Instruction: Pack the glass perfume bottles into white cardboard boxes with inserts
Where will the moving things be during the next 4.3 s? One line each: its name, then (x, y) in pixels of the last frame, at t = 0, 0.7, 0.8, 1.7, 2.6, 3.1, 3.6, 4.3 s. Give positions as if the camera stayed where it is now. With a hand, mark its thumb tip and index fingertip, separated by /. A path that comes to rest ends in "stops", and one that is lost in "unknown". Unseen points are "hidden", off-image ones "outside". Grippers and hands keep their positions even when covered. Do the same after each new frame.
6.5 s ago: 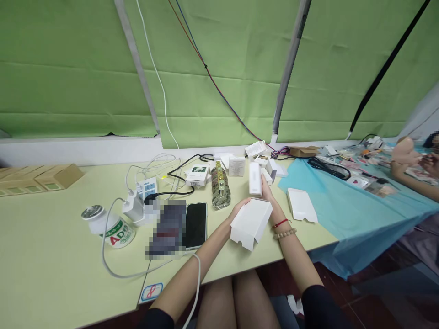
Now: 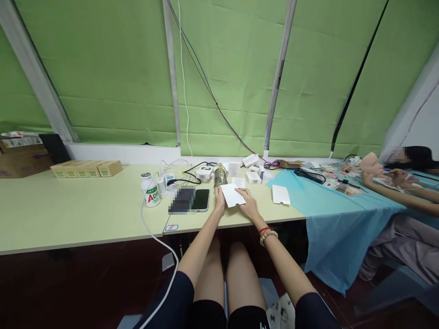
white cardboard insert: (233, 195) (233, 198) (233, 201) (235, 197) (243, 188) (249, 189) (252, 193) (255, 189)
left hand: (220, 186)/(223, 187) (226, 189)/(223, 189) (225, 189)/(224, 189) (220, 191)/(222, 190) (237, 191)/(234, 197) (243, 181)/(240, 175) (244, 189)/(240, 183) (226, 186)/(235, 188)
right hand: (241, 202)/(235, 190) (234, 206)/(232, 193) (233, 206)/(231, 193) (229, 207)/(238, 186) (237, 193)/(251, 182) (239, 193)/(254, 184) (250, 188)/(263, 186) (249, 188)/(259, 186)

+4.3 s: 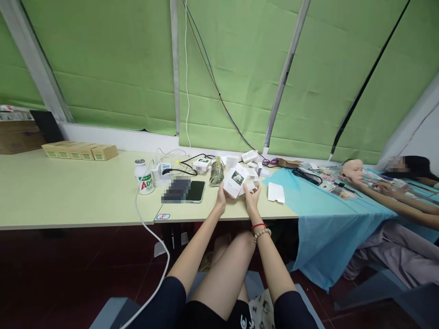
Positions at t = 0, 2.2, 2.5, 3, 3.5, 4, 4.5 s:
white cardboard insert: (250, 186) (255, 194) (255, 193) (249, 179) (245, 172) (248, 170) hidden
white perfume box with green picture: (236, 180) (234, 188) (233, 183) (234, 182) (235, 189) (239, 185) (238, 179)
left hand: (221, 180)/(231, 183) (233, 185)/(222, 176) (233, 190)/(228, 178) (239, 192)/(234, 184) (242, 192)/(233, 187) (242, 193)/(234, 186) (236, 188)/(229, 180)
right hand: (244, 185)/(255, 183) (262, 188)/(264, 187) (263, 189)/(266, 189) (257, 175)/(257, 170) (242, 167)/(261, 156) (238, 172)/(256, 160) (236, 181)/(245, 167)

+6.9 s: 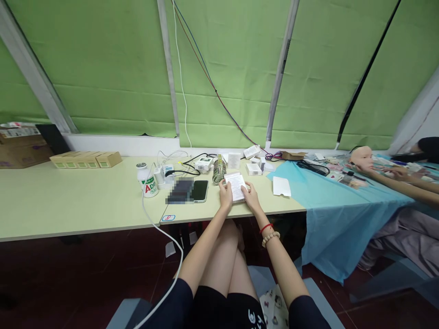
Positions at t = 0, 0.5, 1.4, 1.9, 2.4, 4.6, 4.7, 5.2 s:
white perfume box with green picture: (236, 187) (236, 188) (234, 177) (229, 184) (234, 179) (245, 190) (245, 189) (233, 183)
left hand: (228, 182)/(225, 180) (228, 183)/(226, 181) (242, 184)/(231, 176) (218, 176)/(230, 174) (223, 172)/(239, 176) (241, 193)/(249, 185) (241, 193)/(249, 185) (234, 194)/(236, 176)

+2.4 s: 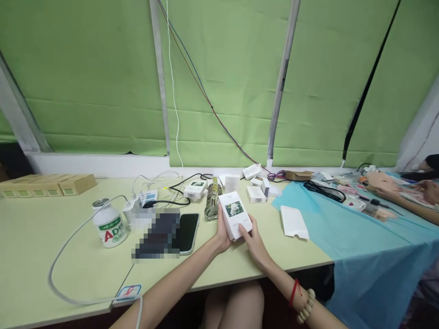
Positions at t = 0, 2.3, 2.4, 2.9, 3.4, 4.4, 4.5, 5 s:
white perfume box with green picture: (235, 215) (253, 238) (252, 237) (235, 227) (232, 225) (228, 206) stops
glass perfume bottle: (211, 212) (211, 209) (211, 210) (217, 213) (223, 206) (236, 188) (231, 195) (227, 197)
left hand: (221, 205)/(241, 208) (248, 250)/(257, 227) (248, 251)/(257, 228) (238, 249)/(238, 214) (235, 242)/(227, 207) (236, 213)/(221, 195) (235, 211)/(218, 196) (234, 208)/(217, 197)
right hand: (240, 225)/(244, 214) (211, 217)/(215, 195) (213, 216)/(215, 200) (221, 218)/(216, 203) (226, 213)/(219, 207) (243, 196)/(249, 194) (238, 205)/(238, 200) (239, 203)/(231, 201)

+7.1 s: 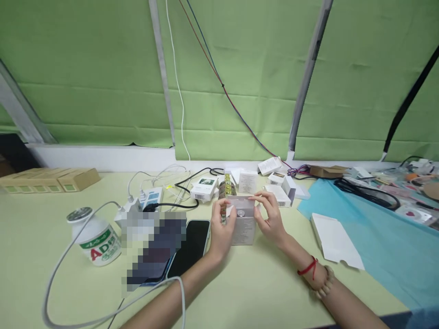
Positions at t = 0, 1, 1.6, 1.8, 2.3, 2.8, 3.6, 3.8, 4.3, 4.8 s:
left hand: (234, 207)/(231, 205) (225, 204)/(222, 208) (230, 207)/(223, 208) (233, 208)/(231, 210) (234, 209)/(237, 216) (235, 214)/(232, 206) (232, 217)/(234, 213) (233, 218)/(235, 215) (241, 216)/(239, 212) (243, 216)/(244, 218)
right hand: (257, 208)/(250, 200) (256, 209)/(249, 209) (248, 213)/(238, 211) (249, 212)/(242, 212) (255, 207)/(248, 206) (255, 213)/(248, 211) (254, 222)/(251, 214) (254, 224)/(250, 216) (255, 211)/(247, 208) (256, 212)/(249, 208)

